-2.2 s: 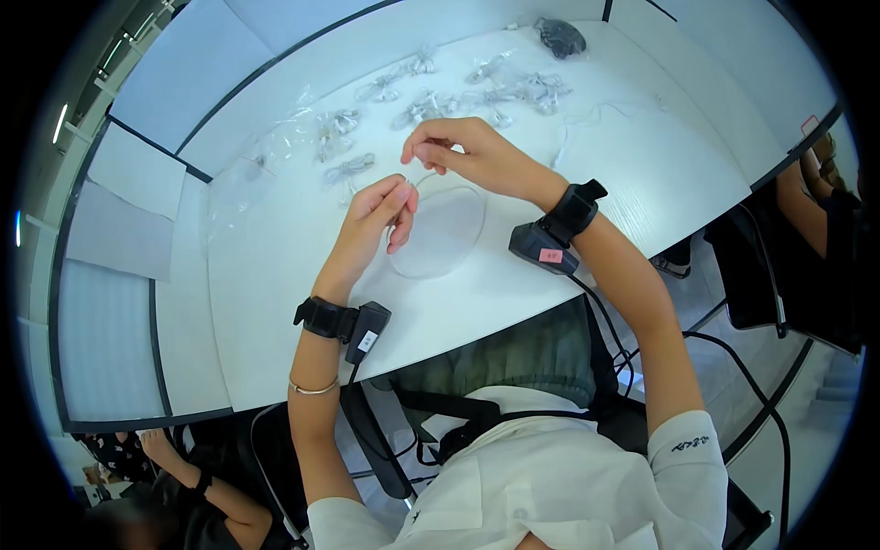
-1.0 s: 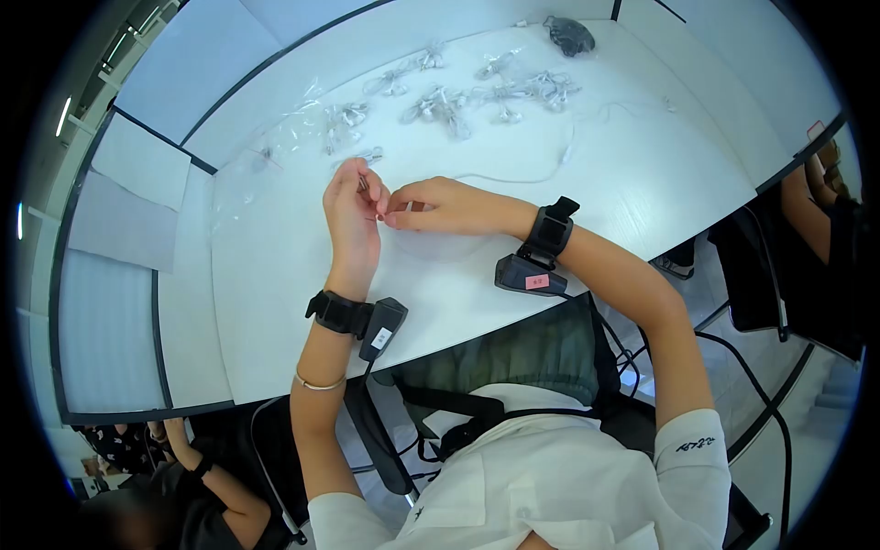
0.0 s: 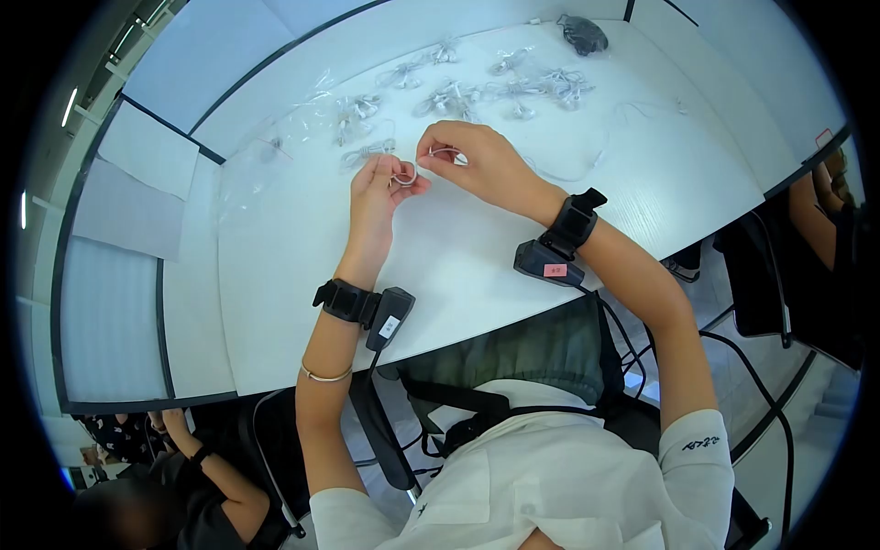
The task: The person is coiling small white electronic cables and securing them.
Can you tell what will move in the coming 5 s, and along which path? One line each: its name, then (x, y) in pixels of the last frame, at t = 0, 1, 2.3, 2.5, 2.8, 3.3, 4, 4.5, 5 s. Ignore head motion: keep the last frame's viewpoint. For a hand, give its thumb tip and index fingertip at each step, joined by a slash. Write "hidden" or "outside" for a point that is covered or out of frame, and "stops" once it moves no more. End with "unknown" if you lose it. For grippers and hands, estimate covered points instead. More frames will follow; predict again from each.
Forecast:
white earphone cable: (414, 172) (432, 155) (428, 171) (429, 157) (411, 142) (419, 164) (424, 161) stops
left hand: (385, 154)/(402, 170) (420, 161)/(417, 189) (423, 172)/(423, 200) (419, 165)/(417, 195) (393, 151)/(388, 182) (401, 149)/(414, 179) (413, 153)/(420, 183) (418, 156)/(412, 189) (419, 161)/(418, 193)
right hand: (429, 162)/(431, 157) (435, 161)/(436, 138) (438, 165)/(440, 168) (438, 159)/(434, 147) (456, 134)/(457, 133) (425, 166)/(433, 181) (434, 151)/(433, 142) (436, 137)/(436, 132) (441, 141)/(438, 139)

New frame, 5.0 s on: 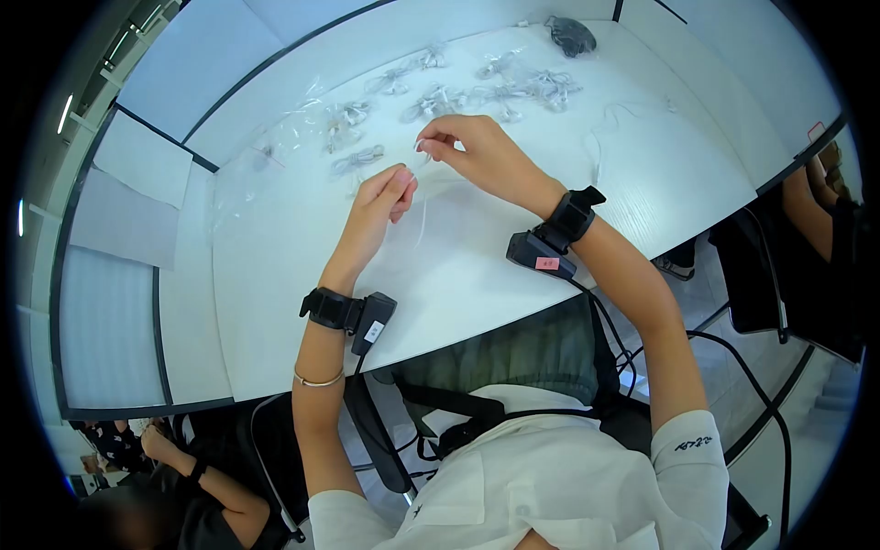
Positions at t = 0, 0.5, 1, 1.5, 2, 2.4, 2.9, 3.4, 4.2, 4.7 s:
white earphone cable: (418, 168) (414, 165) (414, 169) (373, 173) (370, 178) (374, 184) (402, 175) (412, 190) (414, 167) (417, 159)
left hand: (407, 168)/(406, 199) (401, 164)/(396, 195) (407, 170)/(401, 203) (364, 155)/(376, 177) (358, 160)/(370, 179) (362, 158)/(374, 178) (396, 164)/(414, 189) (408, 174)/(425, 190) (405, 171)/(404, 199) (409, 171)/(410, 198)
right hand: (428, 147)/(426, 145) (425, 142)/(422, 148) (424, 142)/(425, 145) (407, 169)/(415, 159) (410, 218)/(422, 209) (413, 221)/(422, 210) (419, 195)/(427, 188) (424, 187)/(429, 180) (424, 163)/(422, 155) (431, 154)/(435, 145)

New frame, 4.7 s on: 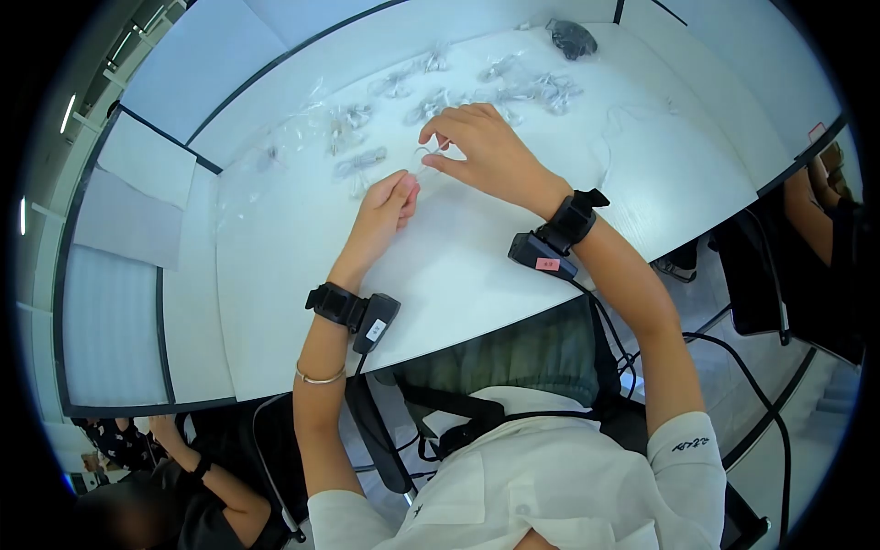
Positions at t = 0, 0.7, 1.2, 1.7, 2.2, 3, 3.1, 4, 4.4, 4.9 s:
white earphone cable: (418, 162) (381, 149) (382, 151) (389, 149) (400, 155) (406, 162) (404, 161) (407, 164) (426, 169) (426, 169)
left hand: (411, 173)/(411, 200) (371, 157)/(380, 185) (367, 156)/(387, 178) (378, 160)/(387, 185) (390, 162)/(390, 189) (399, 166)/(419, 181) (397, 165)/(416, 185) (396, 163)/(405, 191) (415, 172)/(420, 203) (416, 175)/(420, 206)
right hand: (432, 157)/(436, 148) (425, 181)/(424, 172) (411, 153)/(409, 192) (419, 159)/(426, 151) (428, 182)/(435, 180) (410, 178)/(414, 188) (410, 176)/(411, 180) (426, 157)/(432, 150) (437, 158)/(436, 155) (437, 153)/(435, 159)

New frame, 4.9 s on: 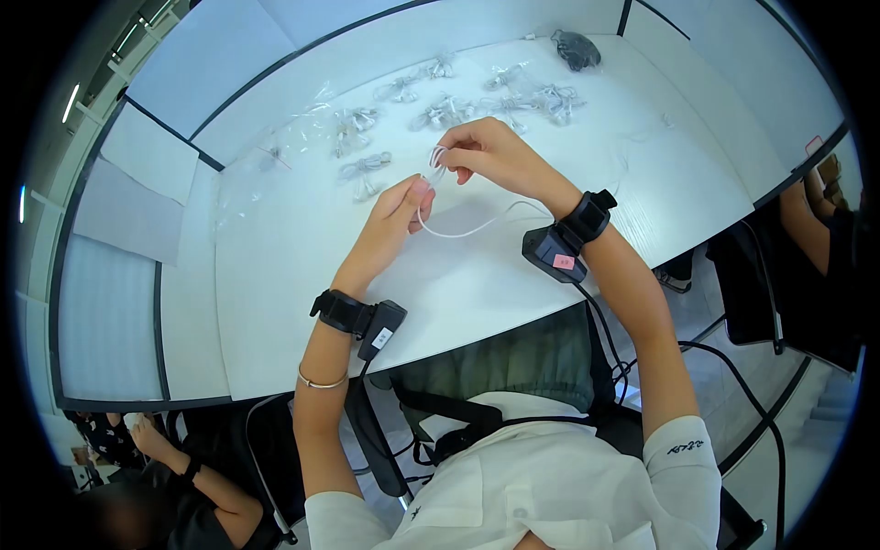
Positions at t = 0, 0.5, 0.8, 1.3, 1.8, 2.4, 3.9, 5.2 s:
white earphone cable: (433, 175) (437, 181) (427, 176) (438, 184) (434, 182) (384, 165) (424, 172) (426, 181)
left hand: (423, 180)/(426, 211) (437, 194)/(425, 213) (425, 184)/(427, 210) (434, 193)/(425, 209) (430, 186)/(435, 204) (377, 162)/(393, 182) (425, 180)/(435, 203) (416, 174)/(409, 206)
right hand: (445, 159)/(442, 165) (444, 163)/(449, 171) (443, 159)/(443, 174) (429, 160)/(469, 174) (426, 154)/(456, 173) (411, 196)/(424, 193) (430, 179)/(421, 148) (430, 168)/(443, 169)

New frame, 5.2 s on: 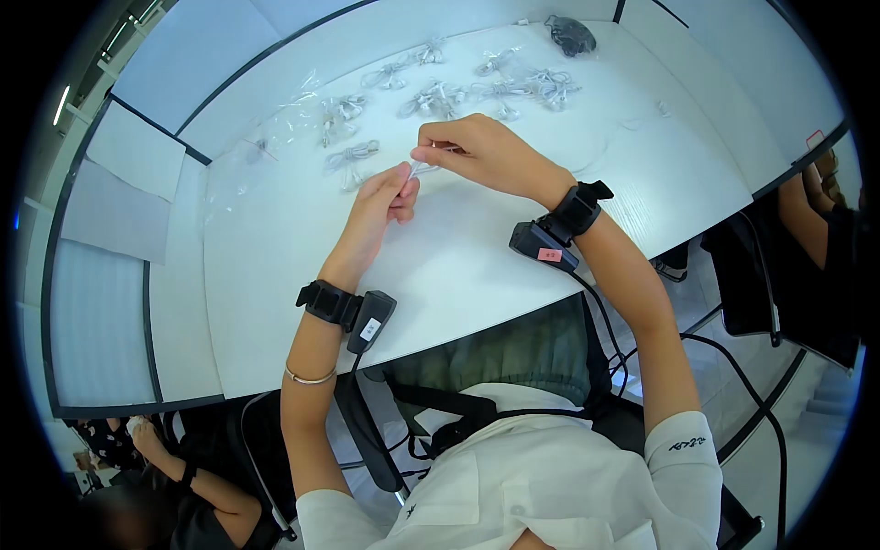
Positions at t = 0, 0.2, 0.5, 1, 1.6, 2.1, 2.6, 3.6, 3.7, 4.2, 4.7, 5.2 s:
white earphone cable: (415, 169) (416, 167) (417, 171) (416, 177) (419, 180) (421, 172) (390, 148) (404, 161) (404, 161) (414, 162) (421, 172) (426, 178)
left hand: (405, 162)/(398, 196) (403, 160)/(398, 196) (406, 166)/(407, 195) (408, 164)/(428, 188) (418, 169)/(427, 202) (422, 174)/(415, 205) (383, 154)/(388, 183) (398, 158)/(415, 182) (398, 159)/(412, 187) (407, 163)/(417, 197) (415, 172)/(410, 207) (424, 171)/(424, 206)
right hand: (419, 155)/(433, 156) (416, 152)/(428, 165) (415, 153)/(439, 175) (416, 158)/(438, 171) (417, 164)/(435, 167) (419, 165)/(433, 163) (429, 140)/(435, 133) (413, 149)/(411, 156) (414, 148)/(416, 152) (430, 147)/(424, 129) (432, 156)/(429, 161) (417, 156)/(459, 161)

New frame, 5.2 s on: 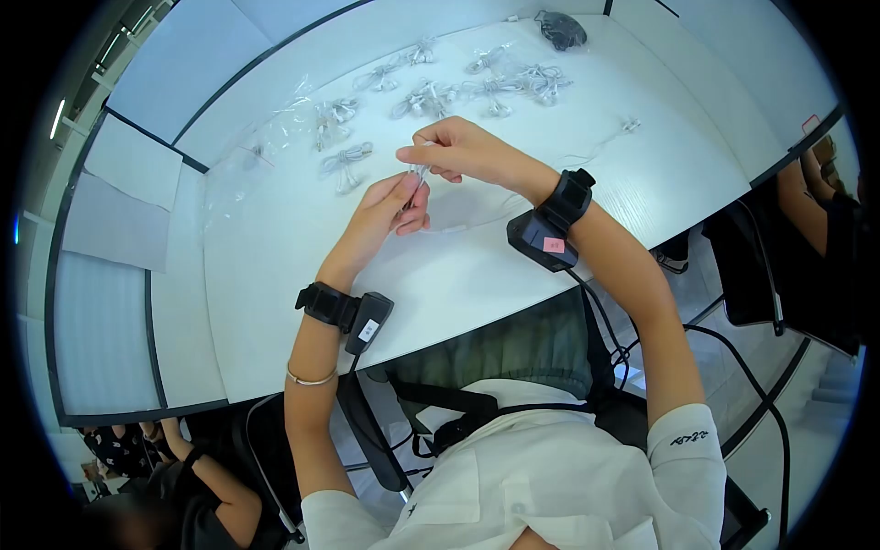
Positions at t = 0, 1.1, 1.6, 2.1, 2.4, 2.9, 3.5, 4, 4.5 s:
white earphone cable: (417, 177) (365, 182) (389, 175) (392, 175) (400, 167) (402, 163) (382, 154) (376, 153) (370, 159)
left hand: (414, 171)/(415, 205) (346, 153)/(359, 176) (380, 158)/(403, 178) (390, 165)/(406, 183) (395, 164)/(410, 188) (399, 165)/(399, 196) (379, 157)/(387, 185) (365, 157)/(388, 164) (356, 157)/(381, 164)
right hand: (406, 156)/(449, 159) (402, 188)/(411, 186) (401, 178)/(404, 169) (402, 179)/(403, 167) (405, 168)/(402, 145) (406, 160)/(405, 143) (410, 143)/(416, 143) (394, 137)/(394, 151) (387, 166)/(391, 172)

